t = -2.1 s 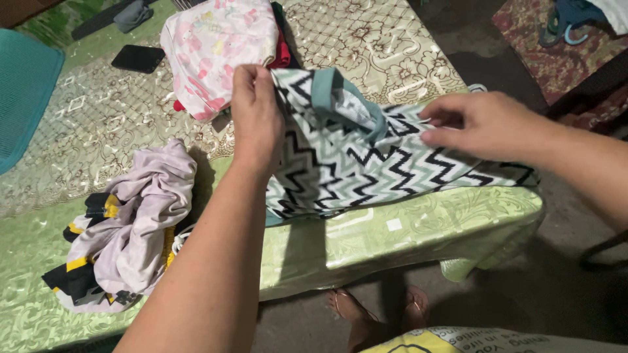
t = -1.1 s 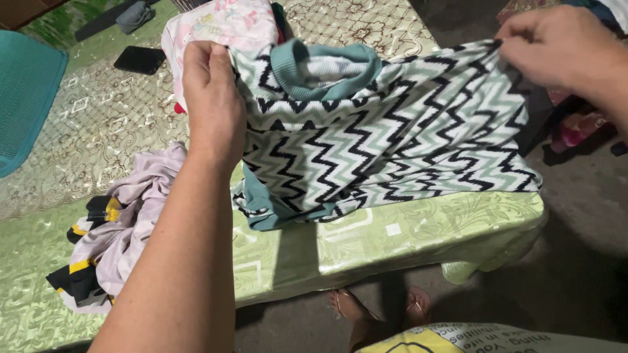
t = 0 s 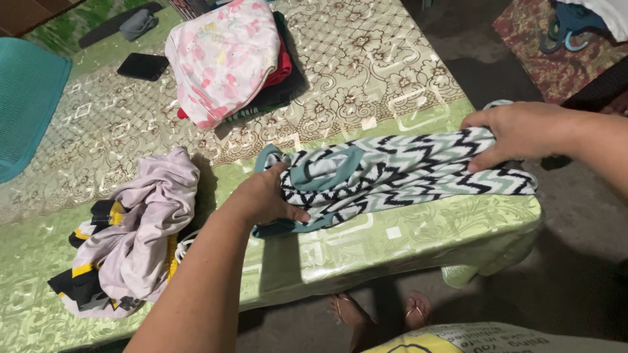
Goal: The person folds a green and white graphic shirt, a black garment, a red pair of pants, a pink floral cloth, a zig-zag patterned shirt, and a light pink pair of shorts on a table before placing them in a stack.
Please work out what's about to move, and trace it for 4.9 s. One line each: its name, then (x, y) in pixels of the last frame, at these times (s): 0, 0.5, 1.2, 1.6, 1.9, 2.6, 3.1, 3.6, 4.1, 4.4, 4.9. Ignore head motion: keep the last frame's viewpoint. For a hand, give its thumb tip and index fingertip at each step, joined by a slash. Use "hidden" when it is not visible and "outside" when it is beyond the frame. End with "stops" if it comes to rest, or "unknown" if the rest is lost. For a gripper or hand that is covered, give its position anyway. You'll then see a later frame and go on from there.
zig-zag patterned shirt: (392, 178) (397, 180) (399, 177) (359, 38) (374, 100) (332, 108) (346, 157) (366, 153) (386, 140) (374, 154) (373, 144)
left hand: (303, 224)/(283, 163) (304, 216)/(286, 171) (306, 213)/(287, 177) (251, 110)/(225, 70) (266, 165)/(256, 148) (250, 195)/(239, 186) (267, 238)/(267, 230) (280, 147)/(271, 144) (267, 90)/(257, 93) (238, 78)/(241, 85) (223, 69)/(229, 72)
right hand: (474, 174)/(468, 131) (487, 165)/(471, 141) (488, 162)/(473, 139) (494, 47)/(493, 20) (497, 105)/(500, 89) (451, 110)/(453, 104) (491, 181)/(489, 166) (473, 151)/(478, 145) (452, 46)/(447, 41) (428, 55)/(433, 54) (414, 37)/(416, 32)

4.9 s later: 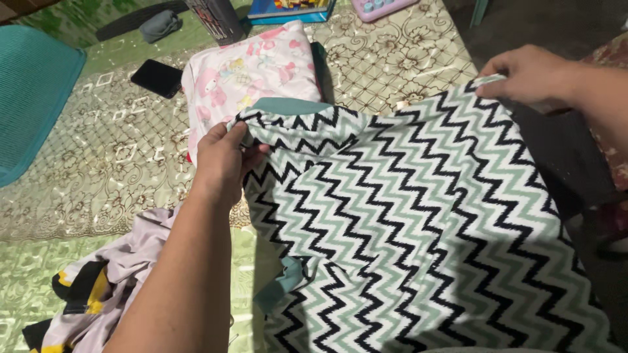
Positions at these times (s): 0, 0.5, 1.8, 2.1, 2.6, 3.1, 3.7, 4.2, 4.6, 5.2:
zig-zag patterned shirt: (412, 226) (425, 278) (403, 300) (382, 272) (399, 262) (418, 249) (430, 248) (502, 245) (418, 240) (341, 231)
left hand: (241, 124)/(248, 125) (255, 208)/(257, 206) (299, 346)/(306, 329) (266, 322)/(274, 325) (282, 265)/(269, 250) (402, 272)/(394, 237) (400, 270)/(403, 238) (477, 217)/(468, 193) (392, 224)/(388, 207) (264, 241)/(270, 231)
right hand: (479, 92)/(482, 84) (557, 180)/(562, 165) outside (597, 302)/(594, 295) (544, 229)/(571, 214) (589, 211)/(557, 232) (578, 217)/(546, 219) outside (511, 198)/(525, 178) (377, 191)/(395, 190)

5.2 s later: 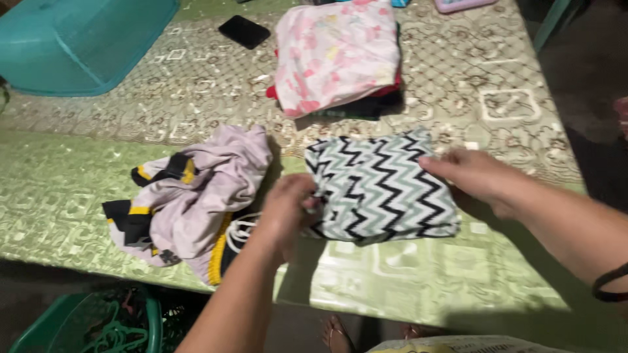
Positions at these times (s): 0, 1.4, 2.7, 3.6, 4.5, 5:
zig-zag patterned shirt: (381, 188) outside (299, 27) (326, 38) stops
light pink shorts with black and yellow trim: (196, 201) (196, 201) (211, 167) (248, 142) (383, 203) (339, 178)
left hand: (309, 181)/(311, 179) (208, 78)/(224, 78) (241, 118)/(225, 98) (205, 78)/(226, 88) (368, 192)/(352, 185) (209, 175)/(223, 178)
right hand: (423, 160)/(436, 167) outside (313, 53)/(320, 28) (326, 72)/(311, 74) (483, 127)/(466, 130) (432, 104)/(423, 114)

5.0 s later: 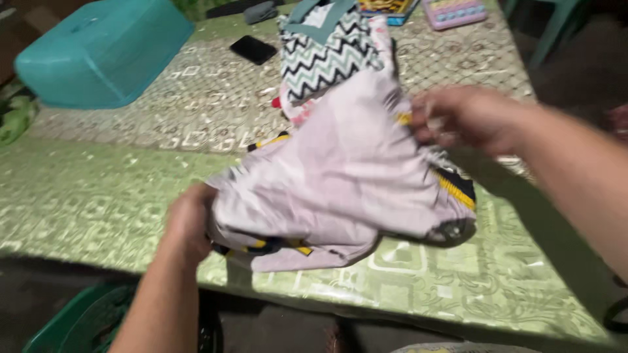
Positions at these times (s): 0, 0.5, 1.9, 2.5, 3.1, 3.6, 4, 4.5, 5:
light pink shorts with black and yellow trim: (339, 181) (328, 195) (355, 199) (387, 198) (279, 60) (328, 168) (325, 180) (337, 181) (347, 191)
left hand: (216, 183)/(230, 186) (258, 209)/(263, 199) (239, 195)/(247, 191) (254, 220)/(258, 201) (99, 51)/(83, 25) (256, 238)/(250, 229) (249, 225)/(232, 213) (257, 244)/(235, 222) (426, 255)/(399, 199)
right hand: (426, 107)/(419, 118) (365, 199)/(386, 182) (443, 145)/(432, 127) (545, 160)/(499, 124) outside (467, 174)/(446, 157) (430, 180)/(451, 142) (437, 171)/(460, 176) (479, 164)/(468, 163)

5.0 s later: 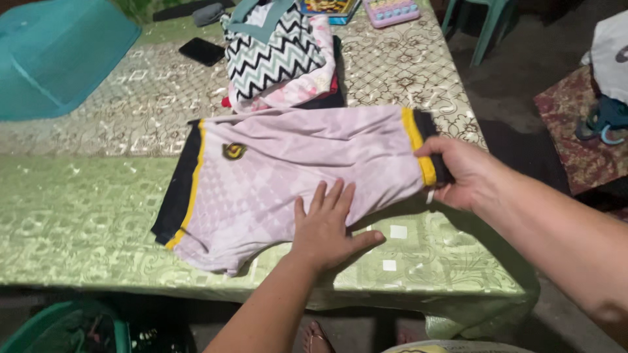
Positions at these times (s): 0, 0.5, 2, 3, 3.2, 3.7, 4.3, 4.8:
zig-zag patterned shirt: (273, 51) (273, 51) (273, 51) (273, 51) (273, 51) (273, 51) (217, 3) outside
light pink shorts with black and yellow trim: (294, 176) (261, 185) (260, 187) (276, 30) (282, 35) (286, 45) (290, 44) (282, 42)
stack of folded clothes with pink floral cloth: (289, 93) (289, 93) (289, 93) (289, 93) (289, 93) (289, 93) (232, 54) (236, 60)
left hand: (373, 233)/(347, 184) (336, 228)/(339, 213) (212, 200)/(199, 174) (250, 27)/(242, 38) (258, 30)/(244, 23) (258, 33)/(242, 39) (251, 44)/(248, 44) (230, 34)/(268, 65)
right hand: (414, 147)/(406, 147) (343, 164)/(315, 138) (281, 136)/(279, 152) outside/(322, 14) outside/(312, 20) (308, 33)/(324, 35) (317, 44)/(327, 40) (308, 31)/(311, 69)

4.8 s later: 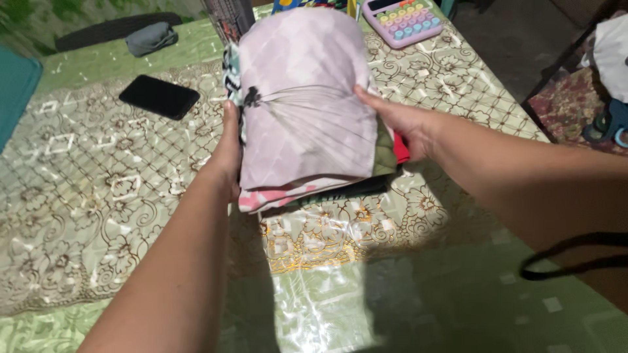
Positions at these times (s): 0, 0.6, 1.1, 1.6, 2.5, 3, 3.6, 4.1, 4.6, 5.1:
zig-zag patterned shirt: (233, 78) (296, 151) outside hidden hidden hidden hidden hidden hidden hidden
light pink shorts with black and yellow trim: (306, 101) (372, 170) outside outside hidden outside outside outside outside outside
stack of folded clothes with pink floral cloth: (319, 189) (379, 278) outside hidden hidden hidden hidden hidden hidden hidden
left hand: (229, 102)/(278, 128) (304, 180)/(341, 199) outside unknown
right hand: (356, 88)/(346, 129) (436, 181)/(406, 197) outside unknown

